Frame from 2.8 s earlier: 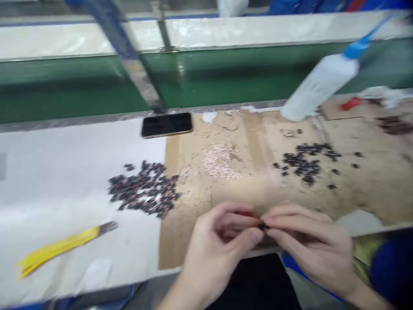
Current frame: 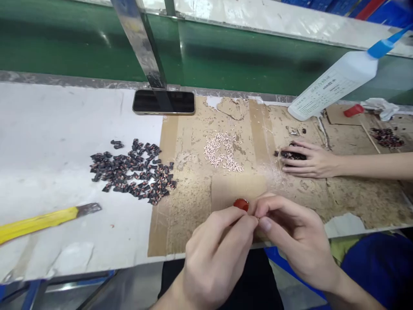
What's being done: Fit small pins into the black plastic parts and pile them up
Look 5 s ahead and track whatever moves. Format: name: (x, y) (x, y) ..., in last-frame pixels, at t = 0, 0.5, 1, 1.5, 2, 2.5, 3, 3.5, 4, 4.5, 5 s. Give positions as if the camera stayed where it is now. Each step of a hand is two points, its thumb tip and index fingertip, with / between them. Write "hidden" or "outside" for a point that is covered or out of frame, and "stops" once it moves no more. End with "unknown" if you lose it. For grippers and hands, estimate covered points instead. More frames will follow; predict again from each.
black plastic part: hidden hidden hidden (255, 229) (257, 231) (265, 228) (307, 171) stops
small metal pin: hidden (254, 215) (252, 217) (262, 227) (258, 231) hidden hidden hidden hidden hidden hidden
black plastic part: hidden hidden hidden hidden hidden hidden hidden hidden (186, 191) (202, 177) (235, 180)
small metal pin: hidden hidden hidden hidden hidden hidden hidden hidden hidden (241, 153) (251, 184)
left hand: (242, 222)/(256, 222) (208, 219)/(211, 213) (208, 223)/(218, 217) (251, 228)/(251, 224) (254, 229)/(244, 239) (280, 243)/(242, 238) (178, 168)/(178, 164) (164, 166)/(169, 169) (185, 187)/(181, 187) (204, 185)/(213, 184) (244, 191)/(249, 188)
right hand: (257, 217)/(258, 224) (260, 217)/(254, 217) (260, 219)/(255, 219) (262, 228)/(261, 231) (258, 235)/(259, 238) (266, 238)/(267, 228) (315, 173)/(307, 172) (231, 158)/(222, 160) (233, 154)/(223, 155) (239, 154)/(236, 156) (249, 187)/(252, 178)

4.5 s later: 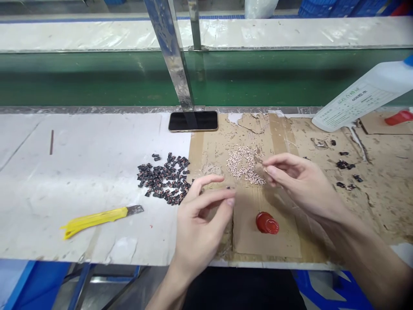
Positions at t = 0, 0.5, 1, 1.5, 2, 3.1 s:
black plastic part: (229, 189) (260, 194) (271, 209) (252, 217) (236, 223) (280, 242)
small metal pin: (264, 167) (276, 198) (274, 209) (278, 225) (277, 232) (287, 242)
left hand: (230, 196)/(239, 196) (269, 205)/(274, 202) (273, 212)/(276, 215) (282, 232)/(284, 230) (241, 225)/(246, 224) (285, 245)/(274, 233)
right hand: (262, 168)/(258, 169) (274, 201)/(277, 193) (275, 209)/(277, 209) (276, 223)/(278, 230) (283, 235)/(280, 234) (284, 241)/(286, 246)

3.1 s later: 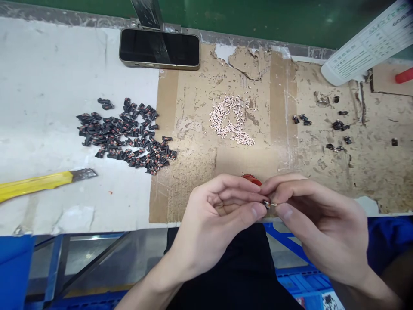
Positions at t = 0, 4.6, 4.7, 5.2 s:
black plastic part: (267, 204) (331, 156) stops
small metal pin: hidden hidden (294, 193) (275, 198)
left hand: (271, 207)/(261, 194) (265, 201)/(278, 204) (264, 197)/(280, 209) (266, 201)/(267, 196)
right hand: (269, 203)/(273, 208) (284, 200)/(283, 201) (282, 191)/(284, 192) (277, 195)/(277, 204)

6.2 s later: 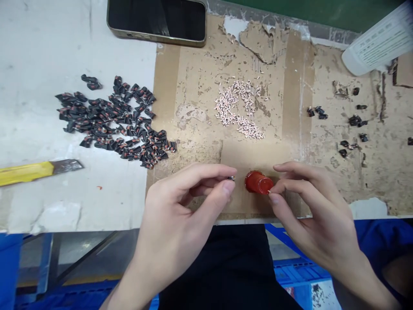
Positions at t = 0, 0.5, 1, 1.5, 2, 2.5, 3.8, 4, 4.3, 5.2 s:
black plastic part: (232, 178) (286, 201) (287, 208) (290, 207) (306, 207) (323, 152) (337, 149) stops
small metal pin: (269, 192) (310, 206) (299, 209) (302, 207) hidden hidden hidden hidden hidden hidden
black plastic part: hidden hidden hidden hidden hidden hidden (281, 187) (301, 187) hidden hidden
small metal pin: hidden hidden hidden hidden hidden hidden (321, 155) (339, 182) (327, 192) (300, 215)
left hand: (225, 184)/(236, 180) (286, 198)/(299, 202) (287, 203)/(298, 208) (294, 200)/(300, 206) (381, 241)/(284, 202) (105, 77)/(103, 58) (265, 184)/(260, 157) (287, 192)/(318, 174) (305, 200)/(335, 205) (288, 209)/(290, 229)
right hand: (275, 194)/(273, 195) (307, 203)/(314, 216) (292, 206)/(304, 215) (292, 208)/(303, 213) unknown

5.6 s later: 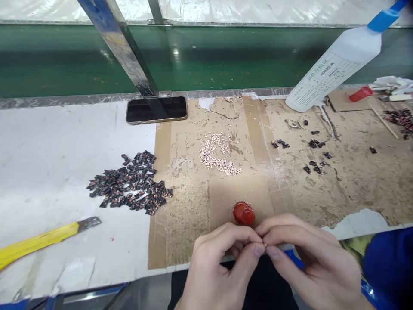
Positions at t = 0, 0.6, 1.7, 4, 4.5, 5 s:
small metal pin: (266, 245) (255, 222) (321, 233) hidden hidden hidden
left hand: (257, 243)/(264, 254) (223, 224)/(223, 224) (324, 231)/(307, 228) unknown
right hand: (266, 245)/(264, 249) (261, 222)/(258, 222) (315, 231)/(328, 239) (276, 207)/(273, 208) (262, 166)/(255, 161) (216, 166)/(215, 171)

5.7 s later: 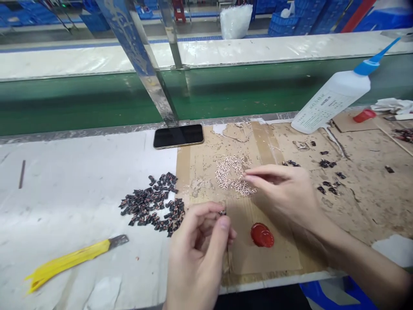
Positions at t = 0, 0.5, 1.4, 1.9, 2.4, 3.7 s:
black plastic part: (223, 213) hidden hidden hidden (230, 251) (300, 259)
small metal pin: (244, 176) (254, 195) (283, 252) (293, 273) (273, 246) (304, 259)
left hand: (221, 216)/(229, 213) (275, 218)/(287, 220) (294, 266)/(281, 266) (279, 283)/(283, 291) (231, 254)/(233, 248) (293, 260)/(299, 252)
right hand: (246, 179)/(242, 178) (288, 210)/(289, 203) (284, 254)/(283, 259) (288, 268)/(292, 275) (281, 247)/(275, 246) (300, 257)/(307, 265)

